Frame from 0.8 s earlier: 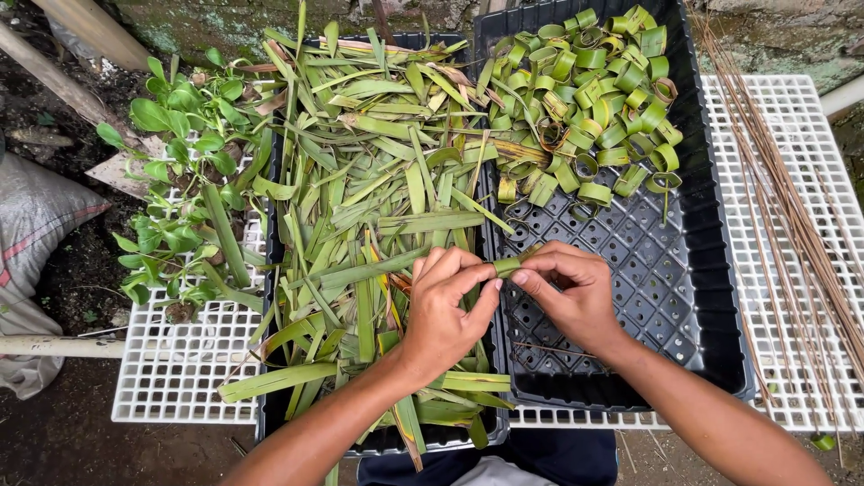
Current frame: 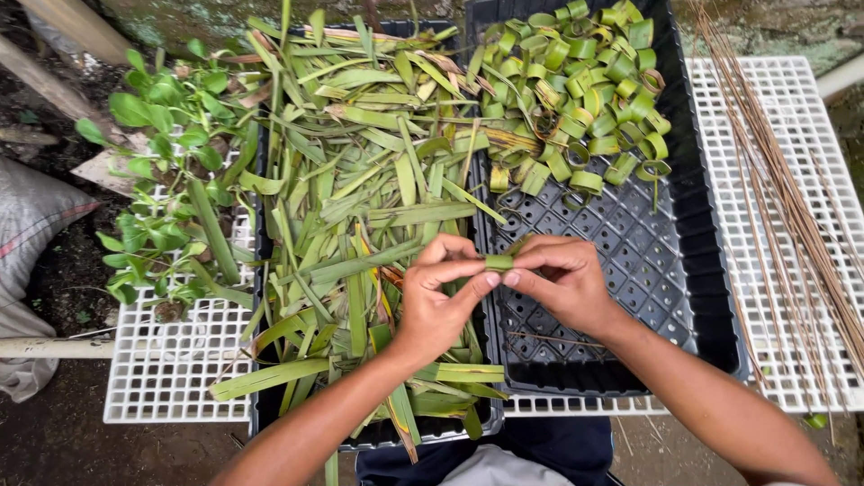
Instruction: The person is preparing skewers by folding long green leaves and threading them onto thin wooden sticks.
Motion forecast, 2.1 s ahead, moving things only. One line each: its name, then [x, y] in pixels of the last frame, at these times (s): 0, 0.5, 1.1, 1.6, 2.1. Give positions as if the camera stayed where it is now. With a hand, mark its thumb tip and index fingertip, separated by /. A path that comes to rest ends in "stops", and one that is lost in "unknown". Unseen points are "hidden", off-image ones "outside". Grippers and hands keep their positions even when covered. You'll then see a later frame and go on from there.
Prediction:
rolled green leaf strip: [499, 262] [476, 252] [467, 249] [464, 246] [463, 240]
thin wooden stick: [555, 339] [539, 326] [522, 311] [554, 277] [565, 278]
short leaf scrap: [520, 244] [531, 262] [531, 262] hidden hidden
left hand: [494, 274]/[498, 264] [471, 261]/[478, 256] [463, 255]/[469, 246] [462, 256]/[463, 248] [461, 250]/[456, 241]
right hand: [497, 274]/[498, 277] [534, 353]/[538, 342] [539, 318]/[548, 319] [496, 259]/[485, 257] [513, 259]/[509, 253]

